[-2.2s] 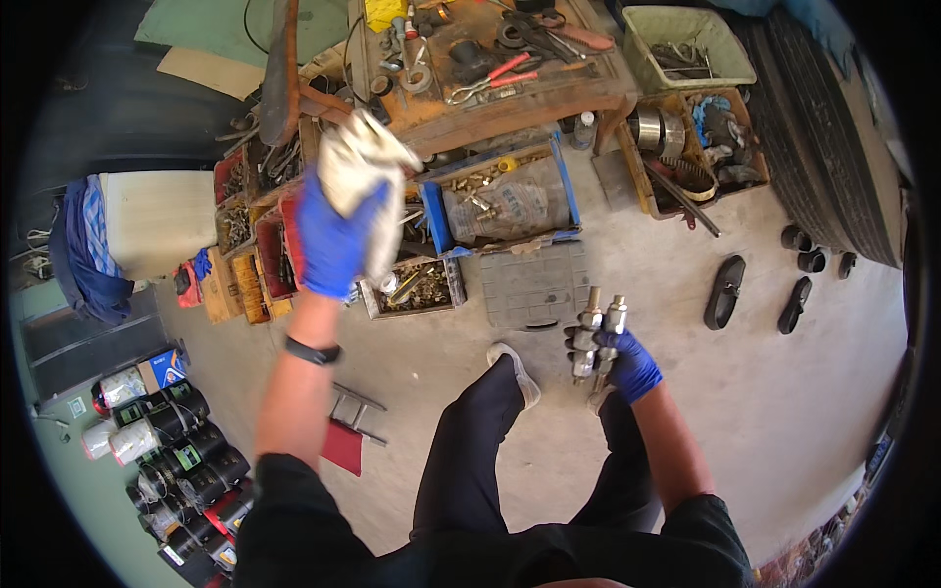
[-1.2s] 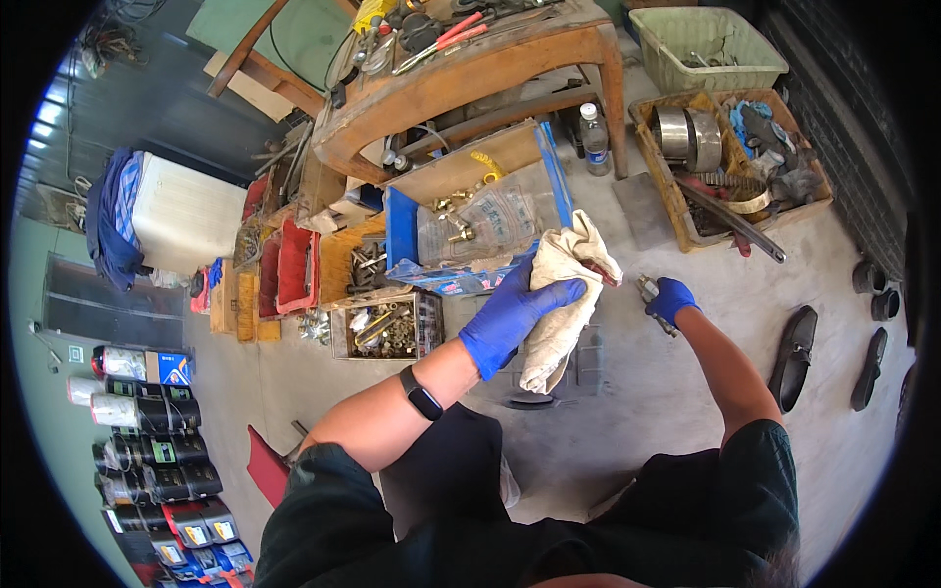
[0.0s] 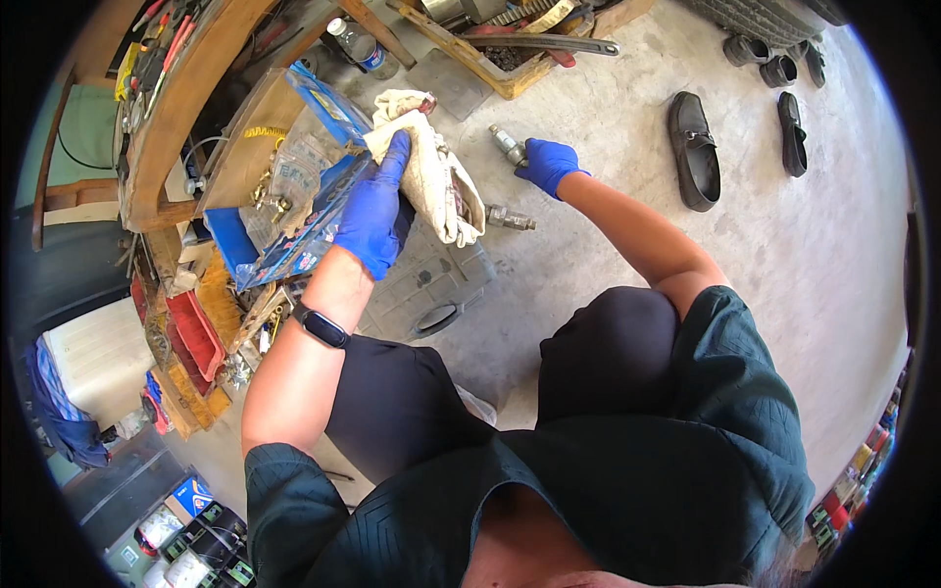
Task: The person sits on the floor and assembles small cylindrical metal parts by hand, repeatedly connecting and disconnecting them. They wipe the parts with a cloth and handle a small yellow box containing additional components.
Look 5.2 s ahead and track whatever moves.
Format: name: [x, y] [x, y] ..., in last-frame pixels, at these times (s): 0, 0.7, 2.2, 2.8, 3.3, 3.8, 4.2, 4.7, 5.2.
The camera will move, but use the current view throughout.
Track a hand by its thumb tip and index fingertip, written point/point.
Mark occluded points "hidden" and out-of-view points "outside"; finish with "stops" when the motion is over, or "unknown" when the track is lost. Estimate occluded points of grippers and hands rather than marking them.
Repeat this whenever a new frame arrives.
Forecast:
stained white cloth: [429, 169] [417, 120] [383, 170] [378, 168] [343, 173] [340, 148] [340, 151] [344, 152] [352, 158]
silver coupler socket half: [504, 141] [480, 12] hidden hidden [338, 103] [332, 121] hidden hidden hidden
silver coupler plug half with hex nut: [520, 160] [483, 73] [429, 165] [424, 132] [358, 138] [375, 146] [385, 150] [389, 159] [393, 153]
left hand: [400, 132]/[415, 129] [340, 107]/[393, 84] [419, 200]/[398, 140] [428, 170]/[393, 124] [321, 120]/[336, 107] [323, 110]/[335, 93] [322, 120]/[333, 96] [360, 123]/[349, 104] [366, 126]/[362, 106]
right hand: [513, 170]/[530, 160] [492, 70]/[461, 74] [422, 155]/[428, 173] [427, 84]/[427, 159] [364, 178]/[378, 139] [376, 170]/[386, 130] [369, 165]/[378, 159] [385, 182]/[392, 138] [365, 167]/[380, 156]

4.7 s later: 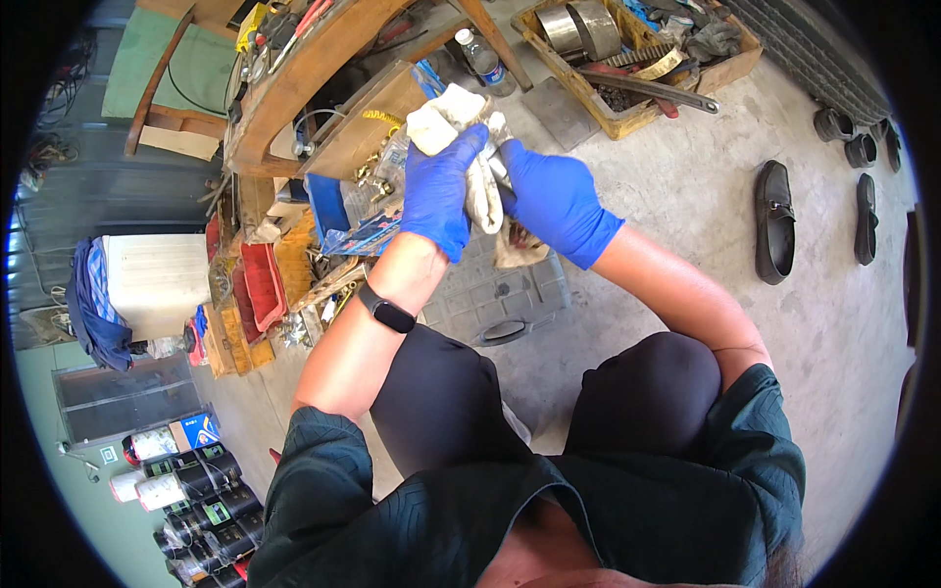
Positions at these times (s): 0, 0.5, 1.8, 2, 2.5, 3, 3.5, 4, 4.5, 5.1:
stained white cloth: [468, 147] [477, 150] [497, 269] stops
silver coupler socket half: hidden hidden [494, 215] [491, 216] [459, 126] [446, 148] [483, 203] [491, 198] [516, 193] [528, 204]
silver coupler plug half with hex nut: [498, 168] [505, 162] [531, 204] [525, 210] [463, 185] [508, 159] [508, 183] [526, 175] [549, 180] [549, 161]
left hand: [478, 129]/[470, 110] [485, 132]/[483, 114] [519, 247]/[510, 182] [521, 242]/[508, 185] [447, 156]/[480, 161] [364, 134]/[438, 118] [505, 215]/[510, 183] [525, 205]/[520, 187] [550, 196]/[549, 186] [537, 176]/[542, 198]
right hand: [490, 188]/[503, 150] [479, 168]/[490, 163] [515, 235]/[522, 201] [500, 191]/[521, 192] [502, 152]/[508, 152] [514, 163]/[502, 158] [520, 175]/[507, 173] [529, 114]/[497, 131] [566, 93]/[526, 108] [551, 87]/[526, 94]

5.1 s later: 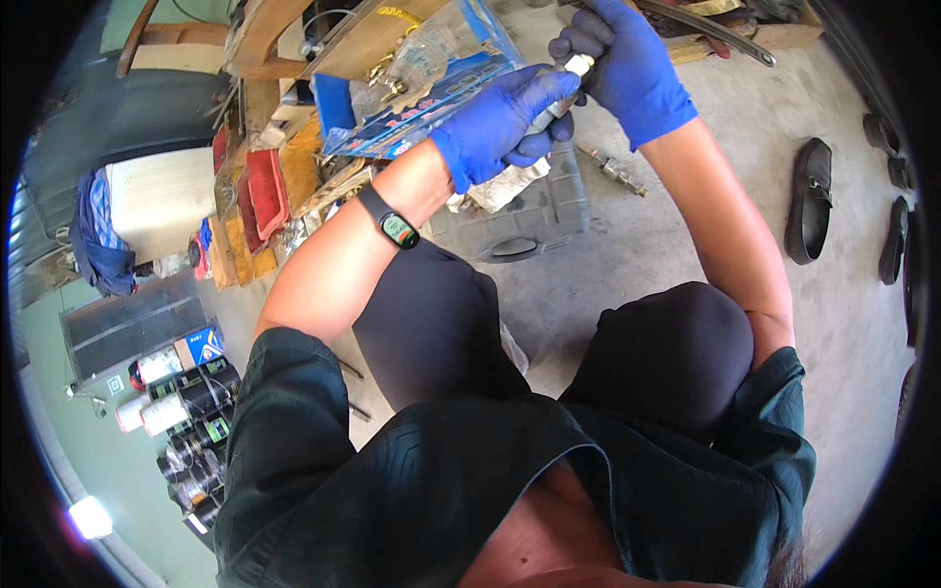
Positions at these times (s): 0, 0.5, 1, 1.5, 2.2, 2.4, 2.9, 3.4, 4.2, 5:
silver coupler socket half: [550, 109] [514, 87] [532, 94] [534, 105] [505, 119] [516, 150] [513, 206] [501, 195] [501, 180] [512, 156]
silver coupler plug half with hex nut: [578, 68] [598, 52] [611, 54] [585, 75] [551, 105] [566, 140] [551, 203] [547, 191] [539, 176] [559, 147]
left hand: [563, 79]/[567, 106] [550, 106]/[540, 74] [567, 139]/[550, 59] [572, 122]/[553, 86] [542, 153]/[531, 93] [534, 186]/[535, 133] [525, 233]/[527, 196] [526, 229]/[533, 179] [526, 212]/[528, 156] [525, 197]/[522, 144]
right hand: outside outside outside outside [566, 76]/[553, 79] [561, 157]/[567, 130] [552, 225]/[561, 193] [544, 213]/[556, 180] [534, 183]/[555, 192] [551, 171]/[560, 141]

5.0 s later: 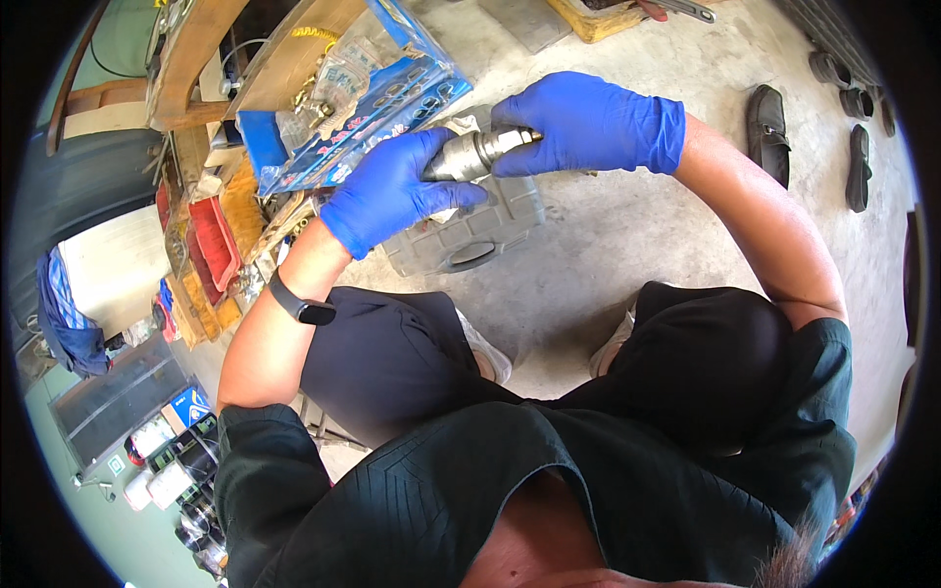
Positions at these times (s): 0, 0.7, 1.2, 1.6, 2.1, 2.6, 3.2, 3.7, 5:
silver coupler socket half: [457, 159] [424, 69] [417, 74] [431, 57] [458, 70] [463, 73] [485, 102] [486, 126] [370, 38]
silver coupler plug half with hex nut: [507, 141] [366, 20] [355, 47] [366, 15] [389, 38] [403, 62] [421, 116] [429, 141] [461, 55]
left hand: [478, 202]/[466, 144] [414, 77]/[447, 25] [483, 85]/[488, 50] [472, 53]/[478, 30] [348, 8]/outside [370, 34]/[427, 22] [430, 140]/[424, 111] [444, 171]/[434, 131] [383, 63]/outside
right hand: [502, 169]/[507, 134] [429, 115]/[412, 53] [421, 144]/[405, 64] [419, 123]/[398, 71] [433, 115]/[440, 66] [426, 99]/[419, 69] [472, 145]/[460, 79] [464, 172]/[454, 113] [447, 87]/[444, 45]

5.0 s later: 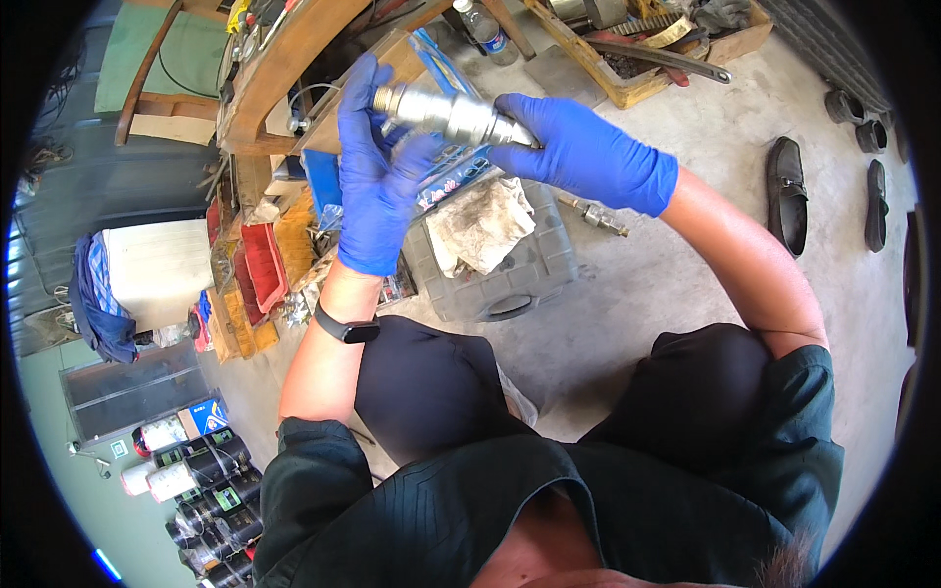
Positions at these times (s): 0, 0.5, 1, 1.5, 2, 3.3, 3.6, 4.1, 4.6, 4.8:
silver coupler socket half: [434, 112] [481, 196] [459, 172] [450, 174] [456, 178] [472, 263] [473, 257] [471, 255] [472, 265] [476, 265]
silver coupler plug half with hex nut: [506, 129] [526, 183] [525, 125] [525, 134] [521, 148] [510, 256] stops
left hand: [445, 136]/[387, 70] [507, 228]/[498, 170] [487, 200]/[475, 155] [490, 205]/[473, 135] [489, 212]/[475, 152] [483, 280]/[485, 246] [494, 290]/[498, 236] [496, 278]/[491, 240] [495, 287]/[491, 247] [490, 284]/[488, 251]
right hand: [494, 157]/[492, 119] [516, 217]/[508, 178] [520, 153]/[525, 141] [523, 163]/[517, 129] [524, 175]/[513, 140] [512, 274]/[516, 247] [513, 268]/[516, 240] [510, 266]/[514, 240] [502, 274]/[516, 255] [509, 273]/[517, 249]

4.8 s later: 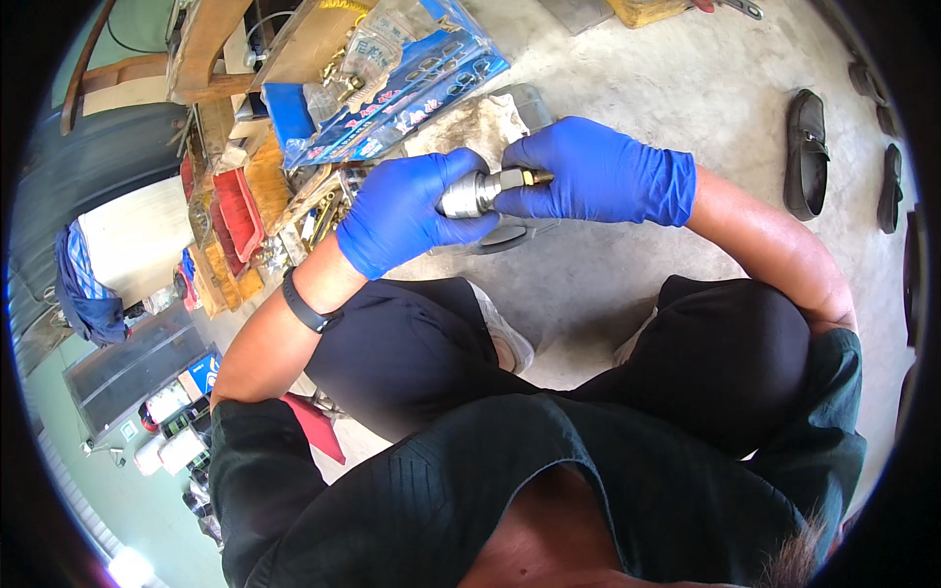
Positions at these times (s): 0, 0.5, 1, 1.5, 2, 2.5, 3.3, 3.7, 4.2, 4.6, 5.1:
silver coupler socket half: [463, 196] [464, 189] [465, 165] [460, 144] [477, 137] [472, 129] [478, 64] [507, 76] [529, 111] [506, 78] [515, 77]
silver coupler plug half with hex nut: [512, 179] [508, 178] [512, 157] [506, 133] [524, 119] [525, 117] [437, 2] [430, 59] [444, 80] [422, 56] [414, 56]
left hand: [482, 219]/[479, 179] [487, 219]/[483, 169] [489, 200]/[487, 139] [489, 175]/[478, 120] [496, 174]/[496, 115] [496, 164]/[491, 103] [449, 61]/[494, 32] [463, 79]/[457, 35] [473, 104]/[470, 49] [439, 67]/[432, 27] [429, 57]/[428, 27]
right hand: [505, 206]/[514, 177] [505, 202]/[508, 169] [506, 179]/[507, 142] [502, 157]/[504, 120] [517, 135]/[524, 118] [517, 95]/[525, 120] [476, 72]/[457, 48] [492, 106]/[489, 50] [506, 105]/[480, 101] [490, 124]/[486, 48] [506, 114]/[488, 55]

